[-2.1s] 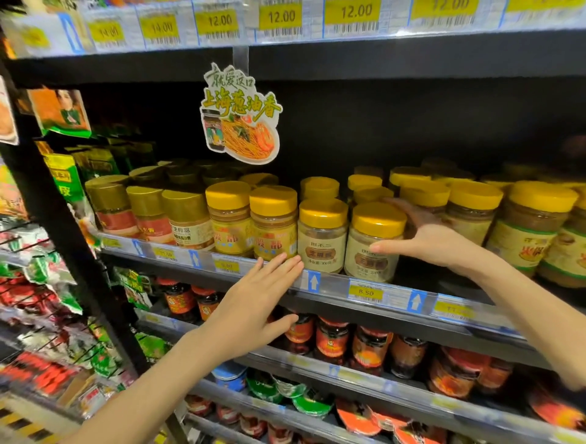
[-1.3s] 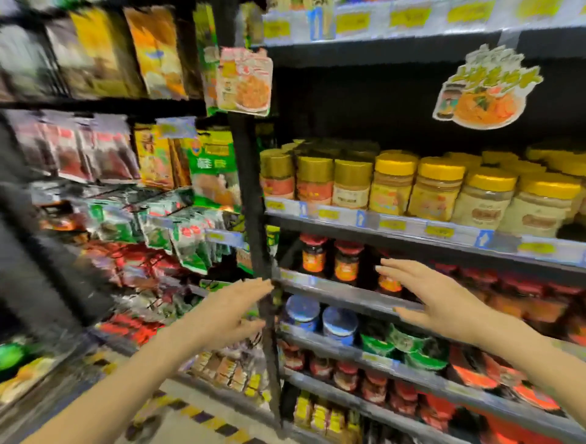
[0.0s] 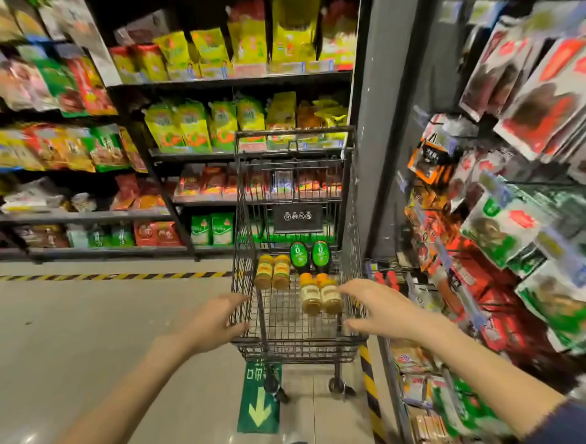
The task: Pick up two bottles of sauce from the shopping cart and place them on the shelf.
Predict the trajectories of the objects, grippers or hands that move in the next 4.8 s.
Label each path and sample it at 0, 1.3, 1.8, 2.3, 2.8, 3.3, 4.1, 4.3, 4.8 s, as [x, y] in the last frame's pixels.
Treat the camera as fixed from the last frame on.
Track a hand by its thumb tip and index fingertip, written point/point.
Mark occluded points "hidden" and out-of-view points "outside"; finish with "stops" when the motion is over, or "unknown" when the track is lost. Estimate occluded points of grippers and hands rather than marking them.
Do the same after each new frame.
sesame paste jar with cream label and yellow lid: [310, 296] hidden [300, 273] [281, 253] [287, 238] [325, 189] hidden hidden hidden
sesame paste jar with cream label and yellow lid: [330, 294] [326, 277] [327, 293] [329, 297] [317, 272] [360, 214] hidden hidden hidden
right hand: [341, 317]/[330, 281] [321, 283]/[328, 277] [320, 301]/[330, 296] [320, 306]/[328, 301] [308, 274]/[319, 276] [347, 228]/[362, 223] unknown

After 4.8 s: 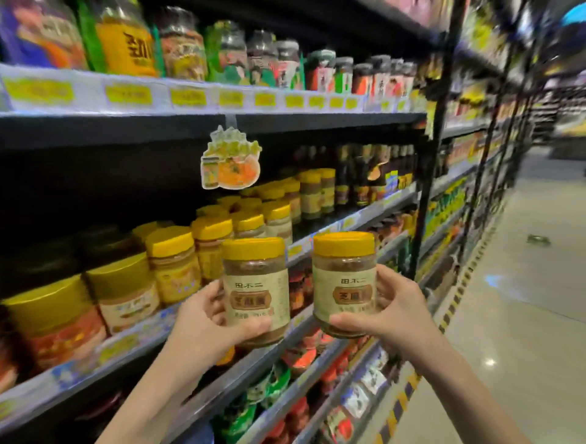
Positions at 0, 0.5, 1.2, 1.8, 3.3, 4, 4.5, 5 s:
sesame paste jar with cream label and yellow lid: [256, 291] [319, 227] [306, 222] [289, 212] [311, 207] [340, 189] [328, 198] [321, 208]
sesame paste jar with cream label and yellow lid: [344, 284] [376, 219] [322, 198] [299, 213] stops
left hand: [283, 332]/[256, 281] [354, 249]/[316, 221] [341, 230]/[305, 212] [324, 221]/[285, 205] [337, 218]/[310, 200] [352, 208]/[333, 184] [315, 245]/[303, 233] [313, 247]/[302, 232]
right hand: [332, 324]/[342, 273] [371, 244]/[374, 213] [323, 216]/[317, 190] [307, 229]/[298, 213] [333, 176]/[319, 164] [353, 179]/[322, 166] [336, 196]/[314, 180] [328, 207]/[307, 188]

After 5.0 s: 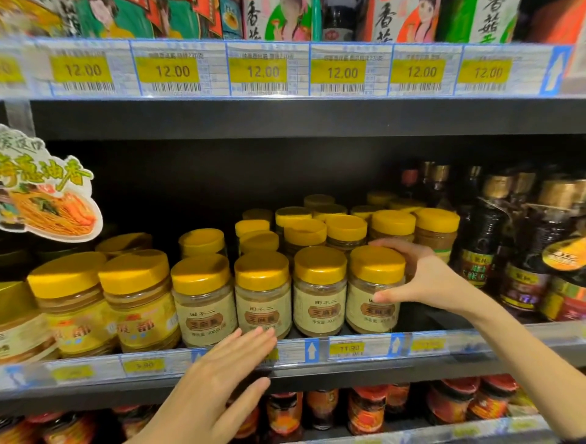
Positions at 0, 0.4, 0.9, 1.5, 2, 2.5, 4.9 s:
left hand: [275, 377]/[285, 329] [277, 388]/[290, 336] outside/[290, 343] unknown
right hand: [374, 300]/[364, 242] [371, 303]/[363, 242] [395, 356]/[385, 279] outside unknown

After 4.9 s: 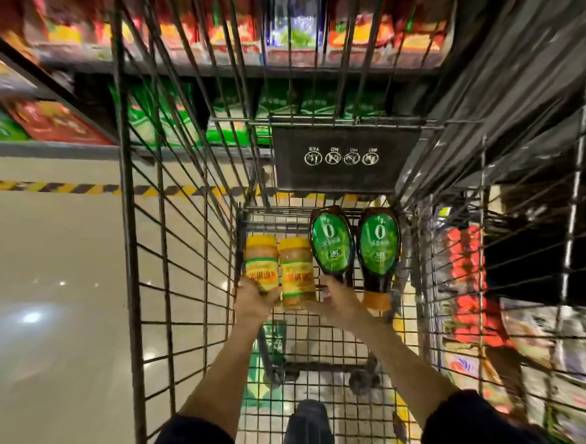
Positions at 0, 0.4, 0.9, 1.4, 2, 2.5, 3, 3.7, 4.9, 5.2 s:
hot pot sauce jar with yellow-green label: [262, 265] [258, 285] [258, 283] [255, 276] [296, 384] hidden hidden hidden hidden hidden
hot pot sauce jar with yellow-green label: [297, 272] [298, 272] [298, 267] [302, 264] [468, 305] hidden hidden hidden hidden hidden
left hand: [281, 288]/[256, 281] [279, 293]/[269, 291] [276, 296]/[264, 293] [277, 304]/[268, 298] outside unknown
right hand: [316, 295]/[319, 280] [291, 297]/[312, 281] [284, 291]/[292, 292] [283, 285]/[287, 287] outside unknown

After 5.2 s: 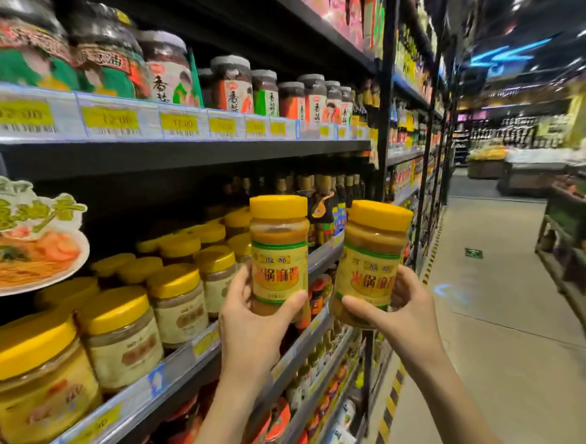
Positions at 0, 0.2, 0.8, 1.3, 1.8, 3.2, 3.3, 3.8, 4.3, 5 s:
hot pot sauce jar with yellow-green label: [279, 259] [290, 245] [305, 216] [296, 219] [292, 226] [296, 230] stops
hot pot sauce jar with yellow-green label: [369, 265] [366, 253] [360, 214] [349, 214] [344, 218] [328, 217] [318, 219] [308, 222] [285, 221] [279, 241]
left hand: [306, 296]/[260, 254] [313, 276]/[274, 241] [325, 231]/[291, 220] [316, 230]/[286, 226] [308, 240]/[280, 228] [325, 199]/[290, 192] [334, 194]/[295, 180] [334, 201]/[291, 197] [301, 204]/[271, 192] [294, 226]/[262, 209]
right hand: [343, 308]/[367, 263] [342, 287]/[364, 251] [350, 237]/[360, 215] [350, 233]/[346, 214] [349, 236]/[341, 218] [336, 236]/[327, 217] [326, 239]/[316, 219] [311, 246]/[302, 221] [316, 257]/[303, 232] [320, 268]/[304, 257]

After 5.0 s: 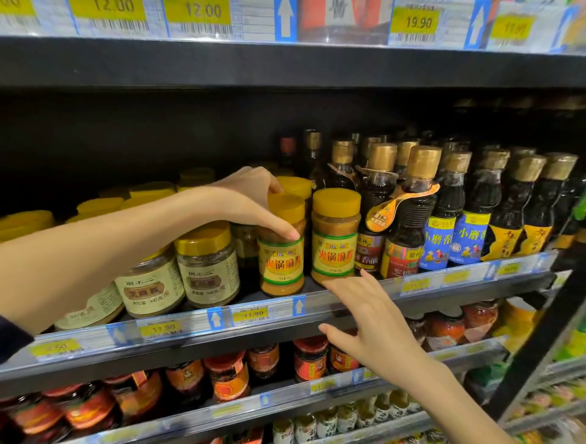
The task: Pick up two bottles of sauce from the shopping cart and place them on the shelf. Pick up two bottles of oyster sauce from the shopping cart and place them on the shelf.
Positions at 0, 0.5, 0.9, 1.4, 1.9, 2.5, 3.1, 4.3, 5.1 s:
left hand: [303, 232]/[286, 186] [304, 231]/[288, 181] [207, 296]/[234, 255] outside unknown
right hand: [319, 325]/[319, 287] [320, 327]/[322, 287] [321, 327]/[321, 273] outside/[148, 374] unknown

